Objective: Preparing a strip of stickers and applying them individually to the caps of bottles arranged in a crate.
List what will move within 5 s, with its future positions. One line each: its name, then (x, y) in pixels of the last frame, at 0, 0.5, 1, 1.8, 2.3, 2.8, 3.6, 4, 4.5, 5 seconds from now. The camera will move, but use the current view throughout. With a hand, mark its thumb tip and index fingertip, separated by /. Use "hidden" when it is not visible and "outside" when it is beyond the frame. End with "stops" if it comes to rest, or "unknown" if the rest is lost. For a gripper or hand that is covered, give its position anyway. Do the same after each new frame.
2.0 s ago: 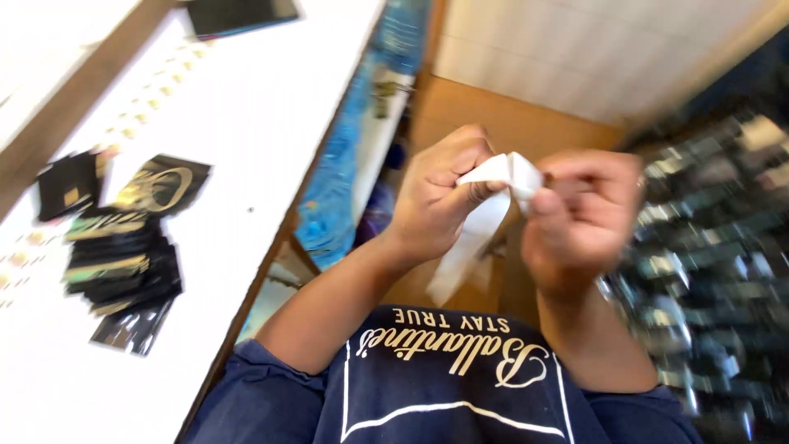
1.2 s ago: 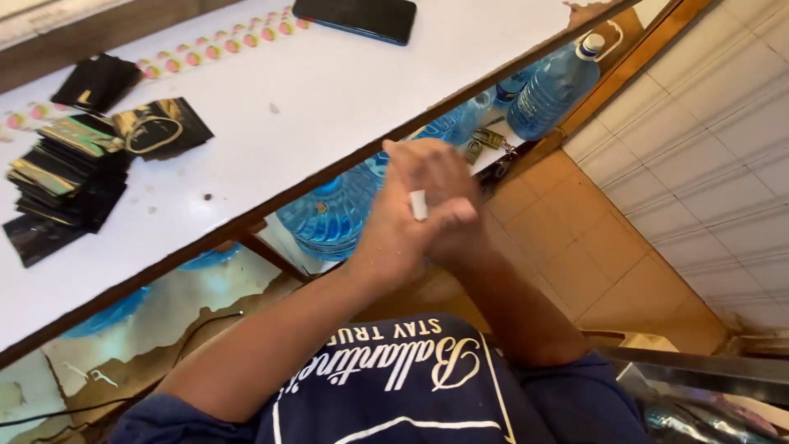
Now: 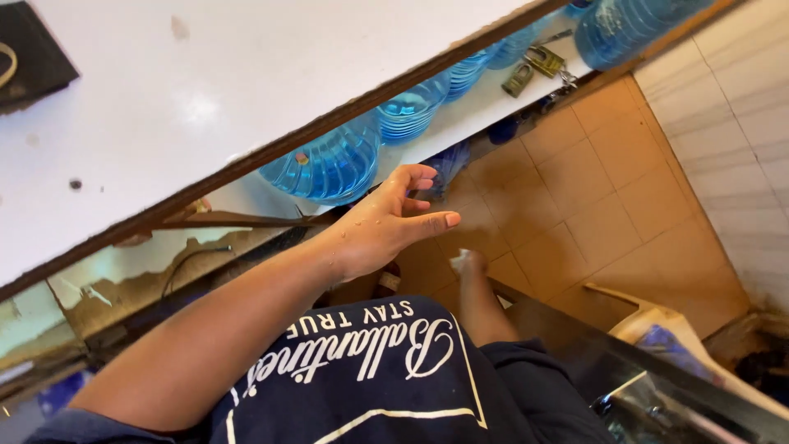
strip of round pink and yellow stickers: outside outside outside (180, 66) (615, 183) outside outside outside outside outside
left hand: (459, 217)/(433, 172) (423, 211)/(400, 160) (202, 106)/(184, 40) (173, 117)/(101, 46) (126, 115)/outside outside outside outside outside outside
right hand: (471, 238)/(476, 247) (445, 146)/(458, 152) outside (302, 144)/(301, 43) outside outside outside outside outside outside

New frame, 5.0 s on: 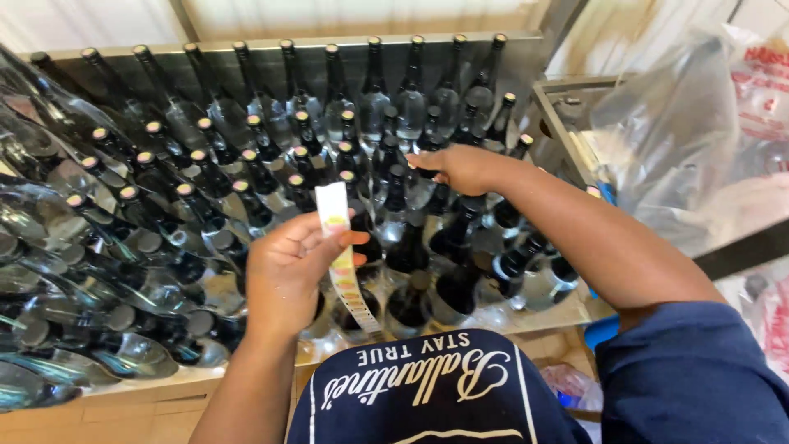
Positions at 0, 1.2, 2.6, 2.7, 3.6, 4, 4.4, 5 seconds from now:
strip of round pink and yellow stickers: (341, 253) (378, 191) (369, 227) (367, 231) (377, 203) (370, 219) stops
left hand: (345, 233)/(345, 211) (380, 197)/(379, 198) (368, 196)/(372, 195) (367, 196)/(371, 195) (388, 209)/(383, 200) (377, 206)/(373, 199) (378, 207)/(373, 198) (379, 202)/(365, 194)
right hand: (439, 181)/(409, 160) (384, 201)/(385, 184) (414, 165)/(386, 141) (410, 161)/(390, 140) (387, 148)/(377, 151) (412, 132)/(386, 109) (420, 135)/(384, 108) (386, 135)/(386, 123)

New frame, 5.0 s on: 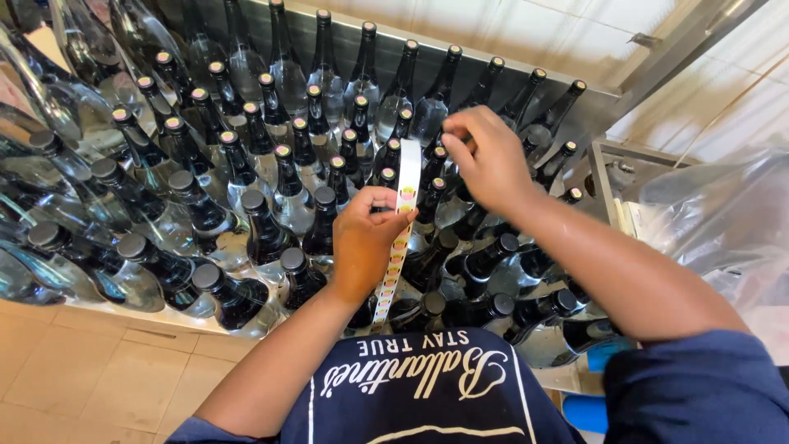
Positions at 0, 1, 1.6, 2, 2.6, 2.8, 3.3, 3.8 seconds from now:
strip of round pink and yellow stickers: (402, 224) (410, 219) (404, 243) (432, 238) (461, 221) (459, 212) (449, 212) (446, 212)
left hand: (416, 212)/(404, 199) (415, 225)/(409, 216) (417, 222)/(412, 212) (445, 224)/(432, 212) (462, 223)/(468, 214) (458, 219)/(458, 209) (450, 217)/(450, 212) (448, 216)/(448, 214)
right hand: (441, 147)/(444, 135) (491, 196)/(482, 190) (503, 227)/(482, 203) (487, 200)/(489, 183) (489, 208)/(478, 207) (507, 170)/(498, 166) (495, 187)/(478, 153) (492, 187)/(474, 154)

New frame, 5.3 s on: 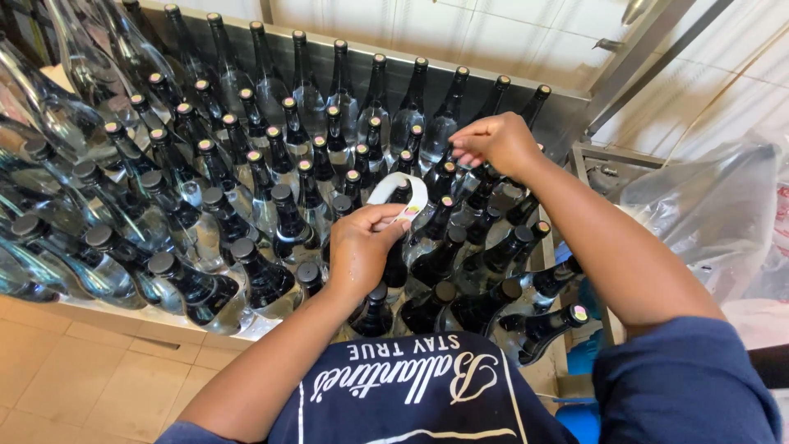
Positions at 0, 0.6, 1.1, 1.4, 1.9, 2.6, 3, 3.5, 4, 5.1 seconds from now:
strip of round pink and yellow stickers: (411, 210) (400, 210) (399, 213) (391, 206) (390, 200) (393, 209) (389, 216) (390, 219) (386, 204) (404, 214)
left hand: (412, 223)/(411, 206) (401, 224)/(400, 211) (401, 225)/(399, 213) (393, 219)/(389, 208) (404, 214)/(403, 207) (401, 218)/(398, 219) (394, 218)/(395, 223) (395, 219)/(394, 222) (388, 201)/(381, 203) (406, 228)/(409, 220)
right hand: (455, 145)/(453, 141) (472, 163)/(452, 132) (474, 166)/(452, 136) (472, 172)/(462, 138) (402, 223)/(393, 194) (478, 142)/(471, 135) (505, 161)/(496, 132) (505, 169)/(490, 138) (467, 146)/(466, 131) (507, 184)/(495, 166)

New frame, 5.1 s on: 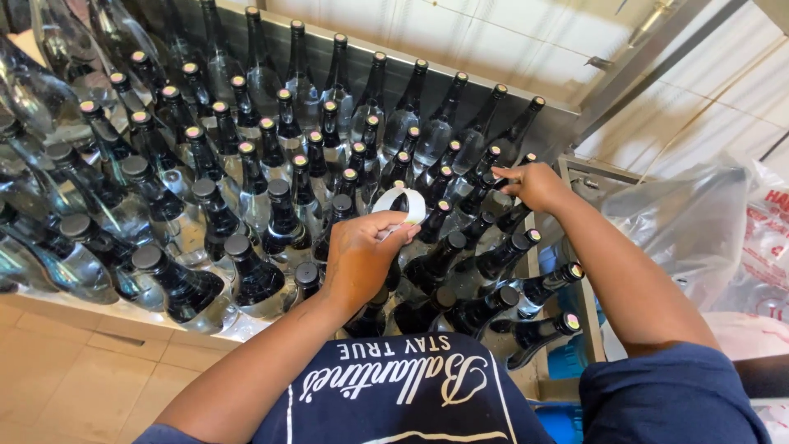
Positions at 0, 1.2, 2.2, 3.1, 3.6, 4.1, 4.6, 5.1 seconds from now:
strip of round pink and yellow stickers: (413, 212) (409, 207) (427, 221) (429, 219) (427, 216) (423, 216) stops
left hand: (414, 226)/(418, 219) (415, 220)/(414, 215) (443, 234)/(421, 242) (425, 236)/(426, 231) (421, 232)/(425, 230) (417, 231)/(420, 231) (412, 232)/(417, 230) (412, 236)/(415, 232)
right hand: (503, 187)/(492, 169) (511, 210)/(493, 176) (473, 191)/(465, 189) (522, 235)/(483, 208) (538, 240)/(488, 211) (534, 236)/(493, 201) (519, 208)/(495, 176) (518, 196)/(514, 169)

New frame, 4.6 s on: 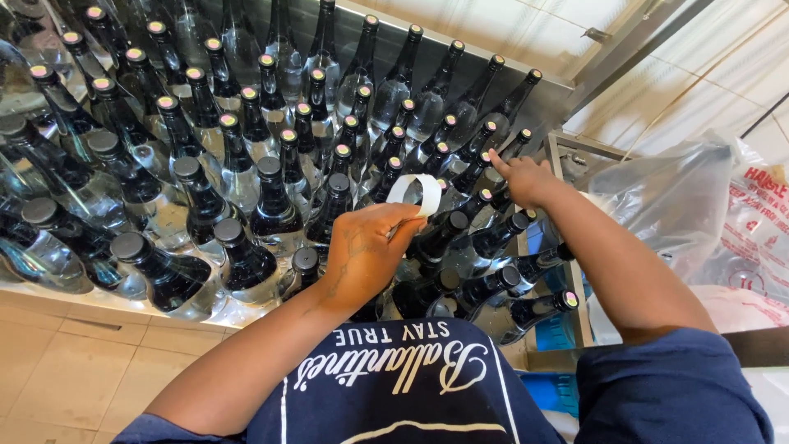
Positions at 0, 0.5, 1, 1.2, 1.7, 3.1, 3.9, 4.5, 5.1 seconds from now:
strip of round pink and yellow stickers: (428, 199) (428, 196) (421, 210) (441, 238) (411, 244) (458, 215) (469, 240) (454, 214) (450, 213)
left hand: (422, 214)/(426, 212) (419, 218)/(423, 214) (420, 231)/(413, 241) (431, 257)/(423, 252) (424, 287)/(436, 286) (455, 234)/(458, 224) (467, 251)/(489, 255) (446, 222)/(456, 215) (447, 229)/(444, 219)
right hand: (515, 186)/(491, 152) (515, 174)/(511, 146) (558, 247)/(597, 233) (451, 278)/(468, 264) (428, 282)/(434, 268) (510, 287)/(524, 261) (505, 245)/(497, 245) (529, 235)/(515, 209) (508, 234)/(522, 207)

